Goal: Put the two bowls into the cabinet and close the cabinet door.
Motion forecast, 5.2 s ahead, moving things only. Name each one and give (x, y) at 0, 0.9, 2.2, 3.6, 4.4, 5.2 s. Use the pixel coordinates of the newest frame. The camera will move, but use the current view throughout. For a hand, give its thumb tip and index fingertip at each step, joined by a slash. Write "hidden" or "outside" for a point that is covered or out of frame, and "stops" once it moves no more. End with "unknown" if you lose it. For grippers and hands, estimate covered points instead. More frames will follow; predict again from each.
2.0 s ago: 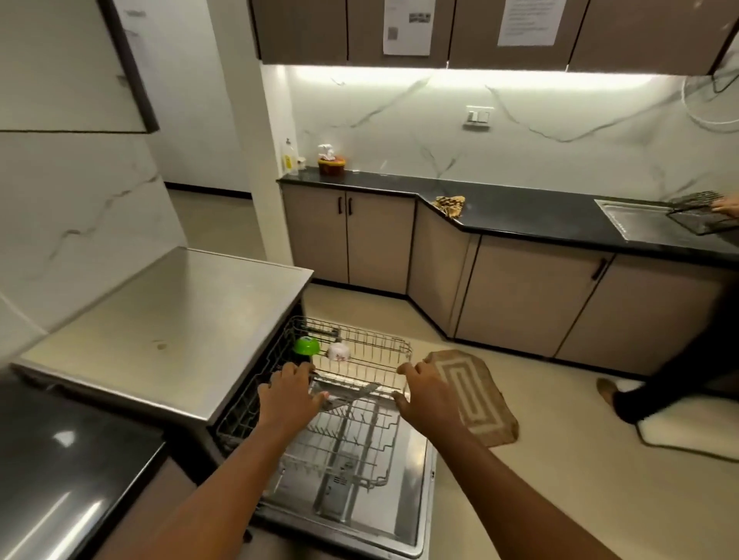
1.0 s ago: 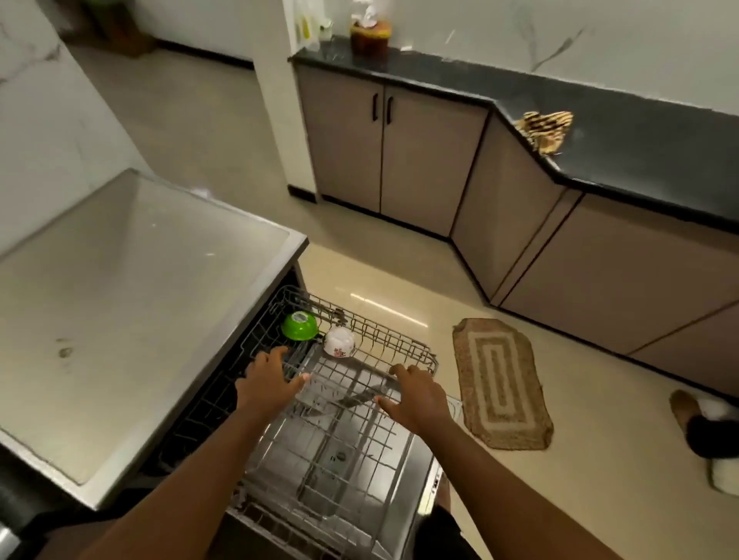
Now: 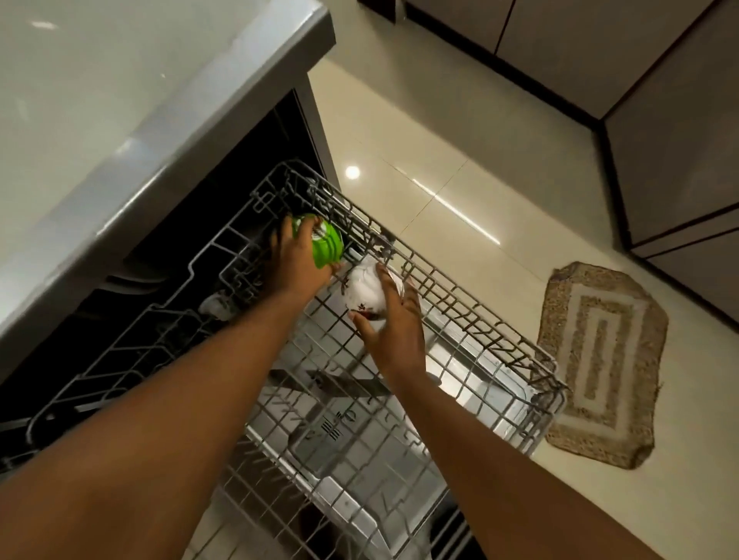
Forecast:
small green bowl: (320, 241) (332, 417) hidden hidden hidden hidden
small white floral bowl: (371, 289) (439, 383) hidden hidden hidden hidden
left hand: (336, 264)/(314, 221) (365, 454)/(312, 386) unknown
right hand: (350, 316)/(380, 263) (427, 437)/(443, 362) unknown

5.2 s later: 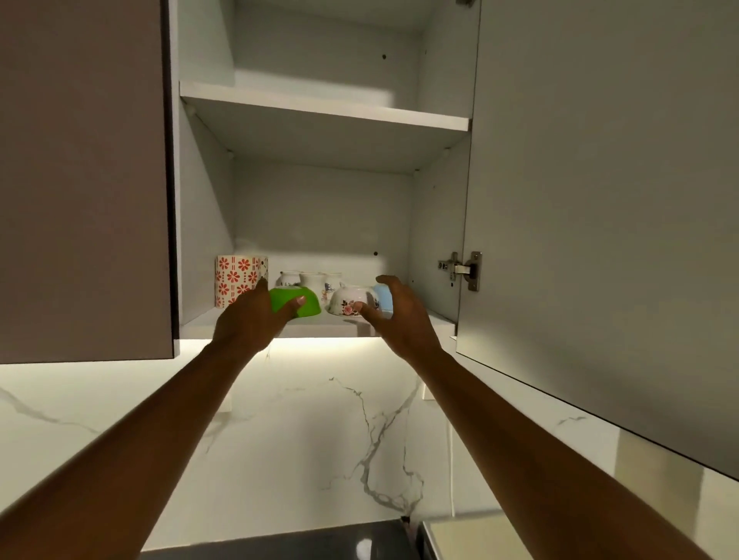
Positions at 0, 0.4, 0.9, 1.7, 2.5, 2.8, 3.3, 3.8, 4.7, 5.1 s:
brown cabinet door with paper drawing: (606, 196) (606, 196) (606, 196) (606, 196) (556, 106) (466, 128) (366, 142) (356, 185) (360, 209) (349, 213)
left hand: (302, 296)/(267, 287) (327, 335)/(300, 313) (342, 392)/(302, 338) unknown
right hand: (355, 304)/(377, 280) (392, 327)/(401, 302) (466, 386)/(476, 330) unknown

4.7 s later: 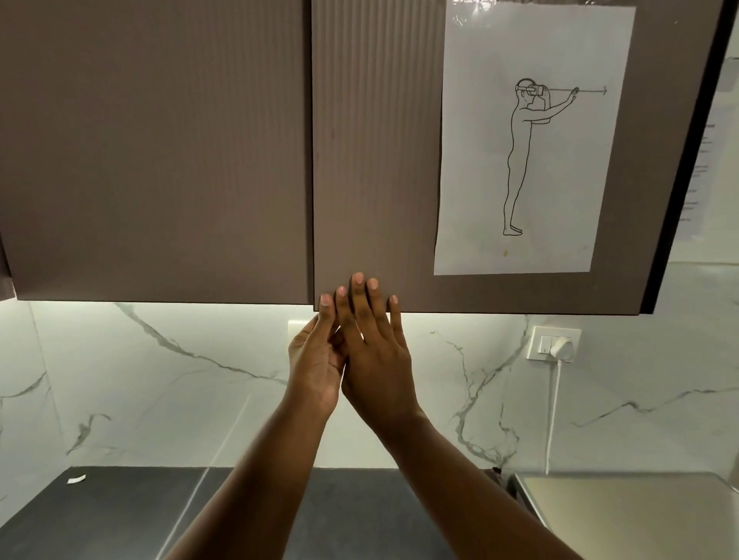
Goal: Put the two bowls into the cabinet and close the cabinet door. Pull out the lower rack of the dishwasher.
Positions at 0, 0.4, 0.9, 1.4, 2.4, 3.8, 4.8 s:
brown cabinet door with paper drawing: (502, 144) (497, 148) (462, 266) hidden hidden hidden hidden
left hand: (331, 303)/(345, 300) (332, 308)/(344, 306) outside outside unknown
right hand: (331, 334)/(345, 292) (341, 363)/(343, 306) outside outside unknown

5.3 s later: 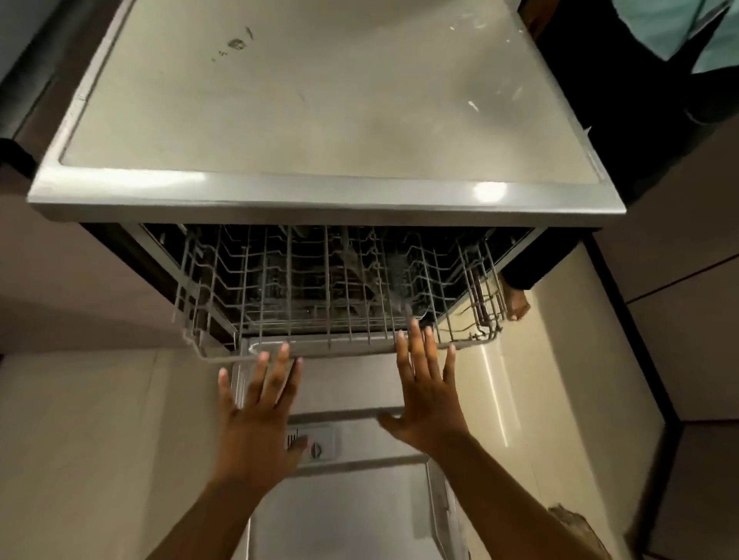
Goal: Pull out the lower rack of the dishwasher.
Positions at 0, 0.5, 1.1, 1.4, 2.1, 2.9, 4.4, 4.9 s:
dishwasher wire rack with spray arm: (341, 283) (342, 260) stops
dishwasher wire rack with cutlery basket: hidden (345, 294) (345, 294) (345, 294) (344, 298) (344, 400) (350, 425) (350, 425)
left hand: (306, 451)/(294, 366) (324, 338)/(299, 272) (320, 339)/(305, 291) (320, 366)/(313, 334) (329, 357)/(325, 322) (333, 551)/(325, 491) outside unknown
right hand: (373, 414)/(403, 335) (368, 323)/(393, 252) (381, 321)/(396, 268) (376, 359)/(375, 333) (373, 359)/(365, 322) (385, 541)/(374, 489) outside outside

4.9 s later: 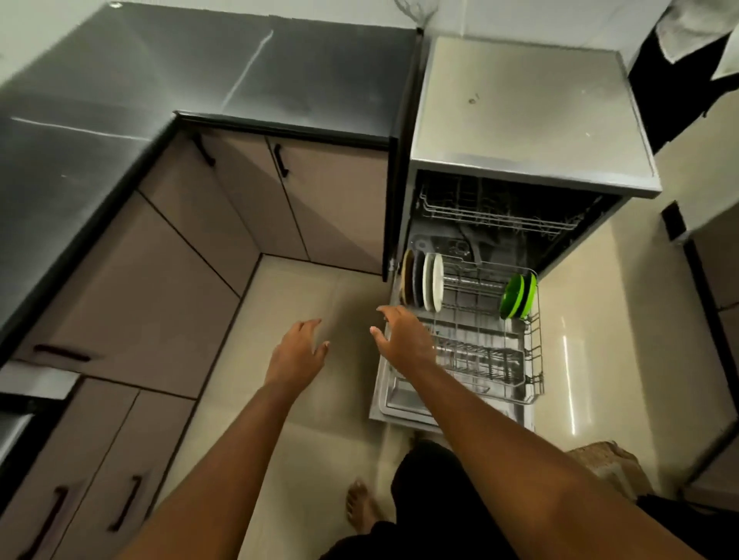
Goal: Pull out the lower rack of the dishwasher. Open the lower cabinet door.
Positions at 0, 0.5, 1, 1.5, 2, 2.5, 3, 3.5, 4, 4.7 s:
brown cabinet door with black handle: (337, 206) (337, 206) (337, 206) (337, 206) (337, 206) (332, 198) (345, 216) (372, 232) (383, 223) (381, 227)
left hand: (327, 341)/(316, 318) (283, 278)/(274, 260) (260, 218)/(251, 205) (261, 188)/(258, 179) (260, 195)/(263, 182) (268, 195)/(262, 181) (298, 241)/(295, 237) (360, 263)/(360, 257) (381, 265)/(379, 259) (388, 286)/(389, 282)
right hand: (372, 327)/(380, 307) (326, 264)/(337, 248) (294, 205)/(307, 195) (274, 176)/(288, 171) (274, 161)/(280, 164) (271, 191)/(276, 191) (309, 242)/(312, 237) (370, 264)/(375, 257) (391, 265)/(394, 259) (407, 284)/(418, 271)

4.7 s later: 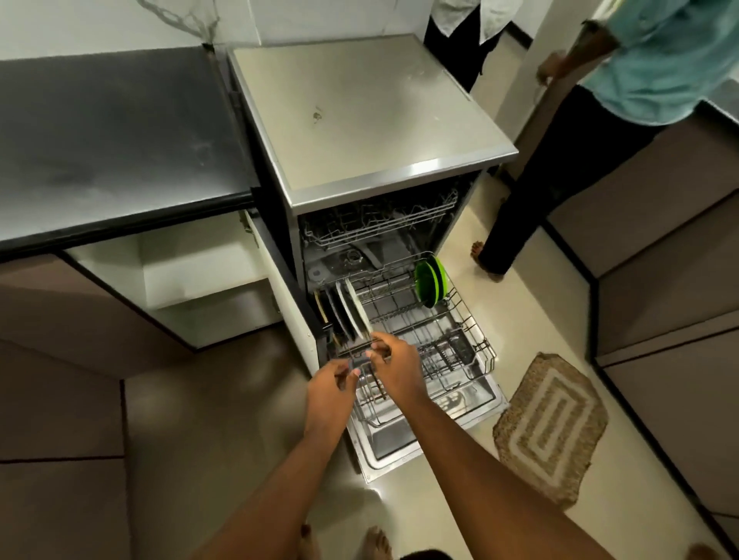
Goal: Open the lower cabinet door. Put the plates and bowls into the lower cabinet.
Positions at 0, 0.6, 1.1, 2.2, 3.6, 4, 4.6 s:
beige speckled plate: (322, 314) (322, 314) (323, 310) (348, 358) (376, 401) (384, 419) (349, 393)
dark grey speckled plate: (335, 313) (335, 313) (335, 313) (335, 313) (348, 319) (379, 366) (393, 374)
left hand: (356, 371)/(352, 364) (392, 324)/(381, 319) (343, 321)/(327, 321) (355, 375)/(350, 371) (347, 409)/(346, 406) (351, 400)/(355, 390) (350, 392)/(370, 386)
right hand: (371, 353)/(373, 331) (410, 311)/(414, 299) (387, 313)/(386, 304) (382, 342)/(379, 332) (362, 328)/(361, 334) (399, 398)/(388, 390) (411, 407)/(399, 408)

